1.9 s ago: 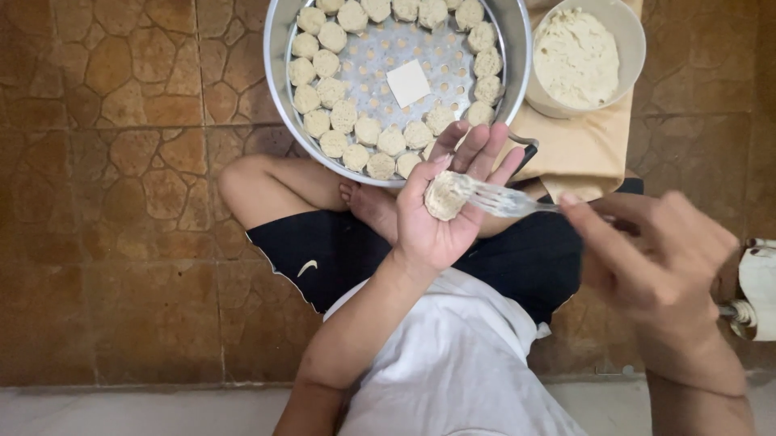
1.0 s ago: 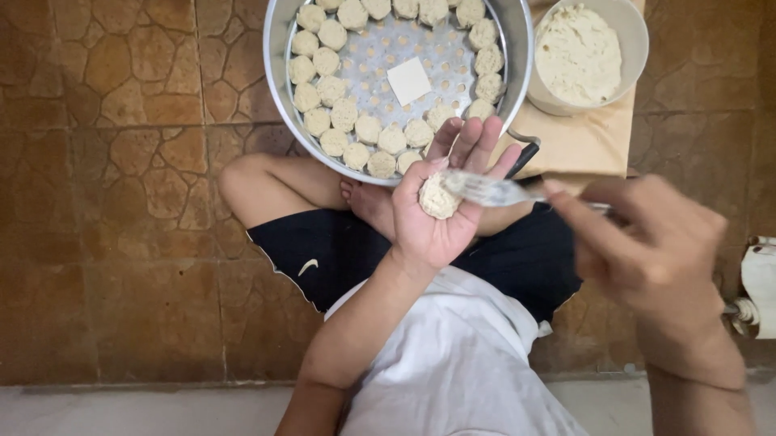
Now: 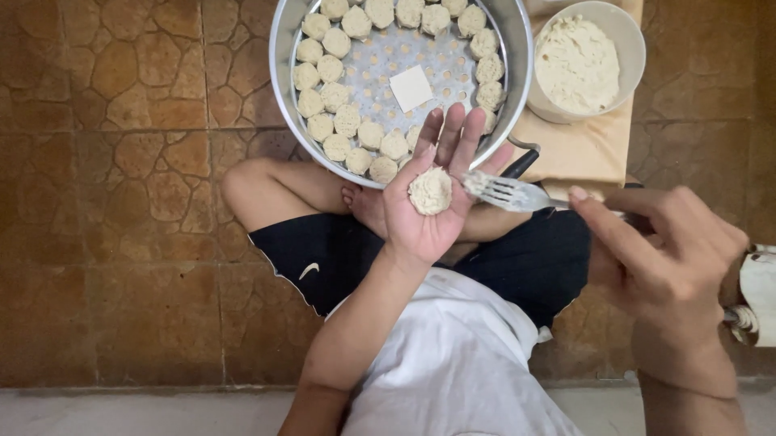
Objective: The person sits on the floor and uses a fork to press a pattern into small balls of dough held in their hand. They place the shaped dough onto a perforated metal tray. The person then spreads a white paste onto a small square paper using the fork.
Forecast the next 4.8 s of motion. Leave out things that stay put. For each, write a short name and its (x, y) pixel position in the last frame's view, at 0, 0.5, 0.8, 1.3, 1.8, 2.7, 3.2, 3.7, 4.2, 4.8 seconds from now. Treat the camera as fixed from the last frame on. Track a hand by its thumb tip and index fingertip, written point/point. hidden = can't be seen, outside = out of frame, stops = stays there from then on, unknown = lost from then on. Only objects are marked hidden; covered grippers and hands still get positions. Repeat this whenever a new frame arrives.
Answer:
metal fork: (567, 205) (519, 218) (505, 217) (535, 205) (525, 218) (526, 216) (540, 212) (532, 213) (519, 217) (552, 207)
left hand: (432, 151)/(437, 118) (441, 154)/(449, 122) (440, 152)/(448, 120) (424, 142)/(462, 118) (445, 163)/(454, 126) (437, 161)/(452, 127) (412, 144)/(458, 109) (448, 170)/(456, 117) (446, 168)/(452, 122) (441, 157)/(450, 119)
right hand: (602, 215)/(571, 195) (574, 222)/(528, 209) (565, 213)/(514, 204) (594, 210)/(544, 195) (578, 224)/(537, 212) (583, 217)/(534, 209) (591, 216)/(549, 201) (582, 216)/(542, 206) (569, 218)/(524, 205) (604, 205)/(562, 202)

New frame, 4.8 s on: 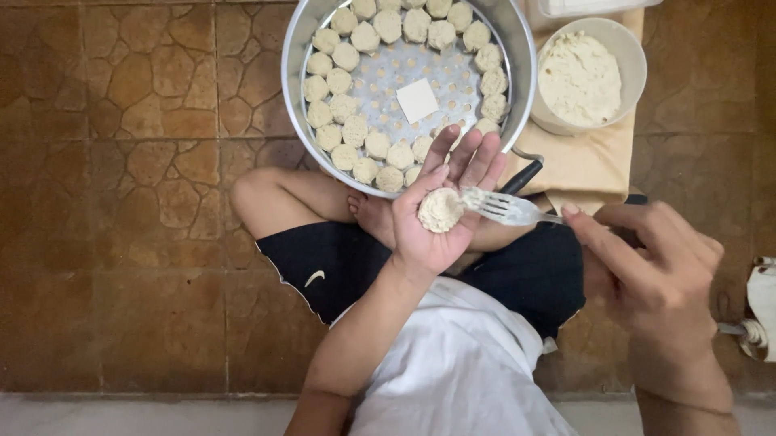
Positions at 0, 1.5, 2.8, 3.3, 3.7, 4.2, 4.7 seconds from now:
metal fork: (555, 219) (616, 124) (610, 114) stops
small dough ball: (440, 210) (438, 194) (441, 157) (472, 93) (461, 113) stops
left hand: (447, 169)/(456, 133) (429, 149)/(455, 120) (411, 108)/(455, 82) (362, 91)/(380, 76) (351, 101)/(364, 91) (351, 104)/(365, 93) (341, 107)/(355, 96)
right hand: (606, 218)/(565, 213) (624, 137)/(616, 118) (433, 174)/(429, 120) (474, 105)/(454, 74) (474, 120)/(440, 104) (472, 119)/(444, 119) (439, 81)/(435, 76)

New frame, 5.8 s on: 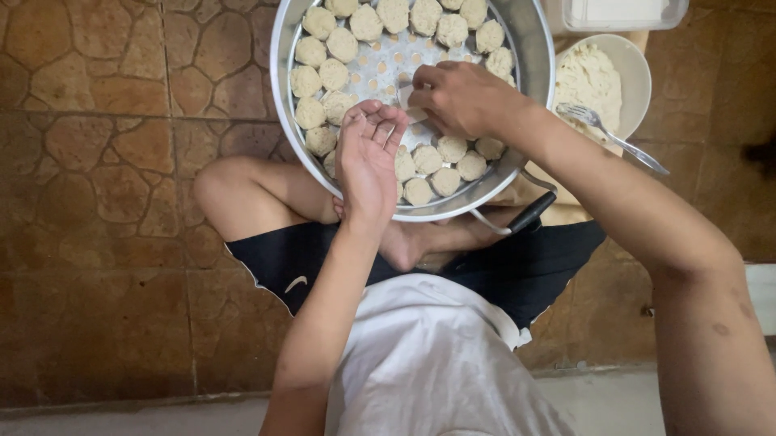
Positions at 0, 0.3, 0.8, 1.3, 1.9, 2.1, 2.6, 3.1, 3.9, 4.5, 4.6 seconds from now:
metal fork: (612, 138) (612, 138) (612, 138) (617, 139) (639, 117) (687, 102) (657, 96) (648, 101) (642, 103) stops
small white paper square: (415, 102) (462, 77) (461, 118) (484, 69) (579, 46) (591, 52) (608, 60) (619, 73) (605, 52) (612, 62) (611, 63)
left hand: (362, 121)/(375, 110) (365, 119)/(377, 109) (458, 112)/(471, 83) (480, 56)/(491, 40) (590, 26)/(593, 31) (602, 41)/(616, 26) (617, 52)/(627, 47) (628, 68)/(640, 61) (618, 39)/(631, 30) (622, 53)/(641, 44) (622, 54)/(641, 44)
right hand: (419, 116)/(417, 107) (459, 74)/(457, 76) (480, 144)/(478, 137) (635, 161)/(641, 137) (674, 135)/(665, 124) (721, 106)/(720, 132) (686, 104)/(677, 122) (671, 91)/(685, 117) (655, 95)/(656, 107) (649, 97)/(655, 125) (647, 96)/(665, 126)

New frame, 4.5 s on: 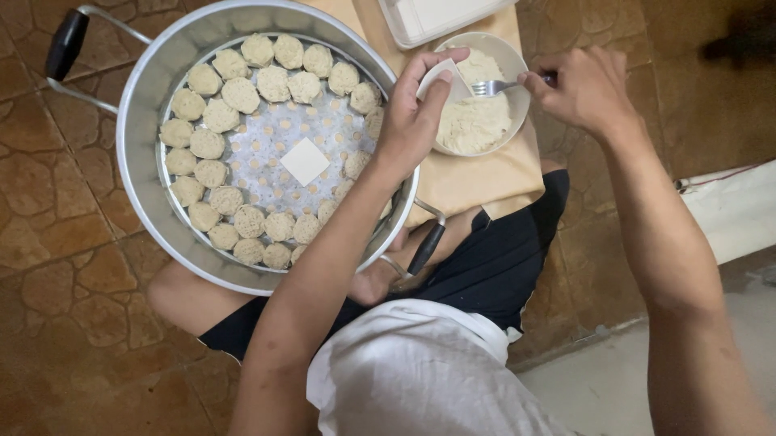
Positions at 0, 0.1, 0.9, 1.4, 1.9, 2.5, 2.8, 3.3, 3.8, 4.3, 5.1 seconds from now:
metal fork: (521, 82) (520, 83) (543, 85) (519, 84) (517, 85) (524, 86) (536, 88) (550, 67) (536, 87) (543, 111) (576, 105)
left hand: (445, 75)/(464, 55) (446, 75)/(464, 55) (446, 74)/(463, 62) (447, 76)/(456, 76) (446, 75)/(458, 70) (448, 75)/(455, 76) (447, 75)/(460, 69) (446, 74)/(455, 75) (440, 70)/(453, 69) (437, 71)/(452, 68) (444, 81)/(458, 60)
right hand: (528, 77)/(546, 101) (525, 77)/(554, 101) (547, 73)/(588, 114) (526, 77)/(545, 81) (519, 77)/(541, 97) (522, 77)/(566, 99) (536, 80)/(575, 113) (562, 55)/(595, 81) (562, 80)/(567, 90) (553, 108)/(566, 114) (585, 104)/(599, 125)

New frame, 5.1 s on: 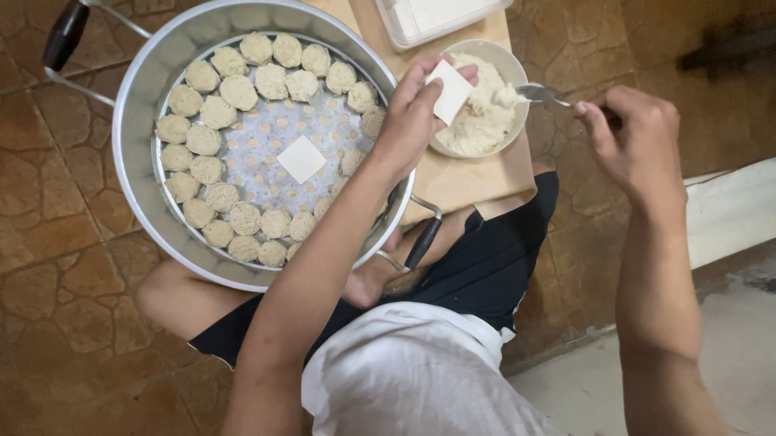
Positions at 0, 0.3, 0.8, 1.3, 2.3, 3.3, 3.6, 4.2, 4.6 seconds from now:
metal fork: (566, 104) (529, 127) (533, 145) (526, 199) (487, 262) (485, 253) (483, 264) (473, 275) (475, 271)
small white paper square: (449, 92) (475, 125) (478, 148) (473, 220) (433, 304) (407, 281) (401, 277) (393, 277) (394, 278)
left hand: (439, 80)/(453, 61) (470, 111)/(497, 105) (478, 125)/(492, 136) (483, 194)/(492, 211) (426, 297)/(453, 285) (390, 290)/(412, 252) (391, 283)/(412, 253) (383, 284)/(409, 251) (387, 285)/(404, 254)
right hand: (574, 103)/(587, 125) (540, 126)/(543, 134) (544, 137)/(541, 151) (540, 196)/(532, 192) (496, 256)/(488, 253) (501, 249)/(494, 241) (497, 255)/(497, 252) (499, 261)/(505, 268) (501, 255)/(514, 267)

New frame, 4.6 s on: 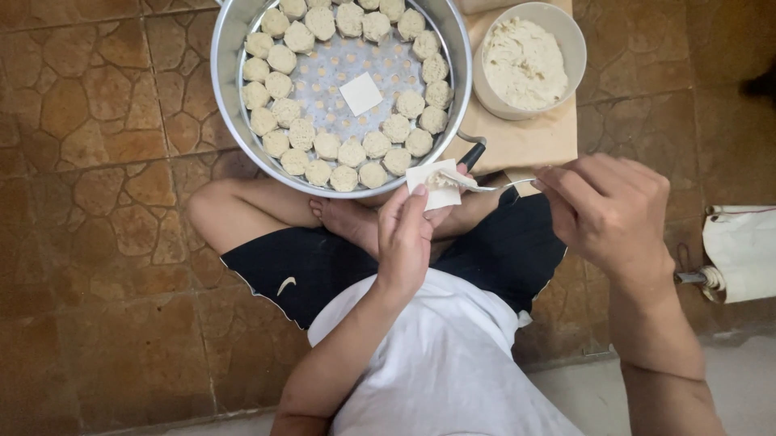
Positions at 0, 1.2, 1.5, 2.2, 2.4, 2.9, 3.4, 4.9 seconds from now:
metal fork: (513, 183) (523, 177) (524, 175) (528, 177) (524, 177) (518, 187) (515, 192) (544, 169)
left hand: (425, 187)/(446, 165) (424, 182)/(445, 162) (421, 176)/(446, 164) (430, 175)/(453, 163) (422, 177)/(440, 158) (417, 173)/(441, 153) (426, 170)/(453, 156) (427, 173)/(443, 152)
right hand: (541, 166)/(552, 181) (541, 155)/(556, 186) (543, 156)/(545, 177) (552, 172)/(533, 170) (567, 181)/(534, 169) (565, 186)/(531, 181) (555, 187)/(539, 188) (588, 167)/(551, 163)

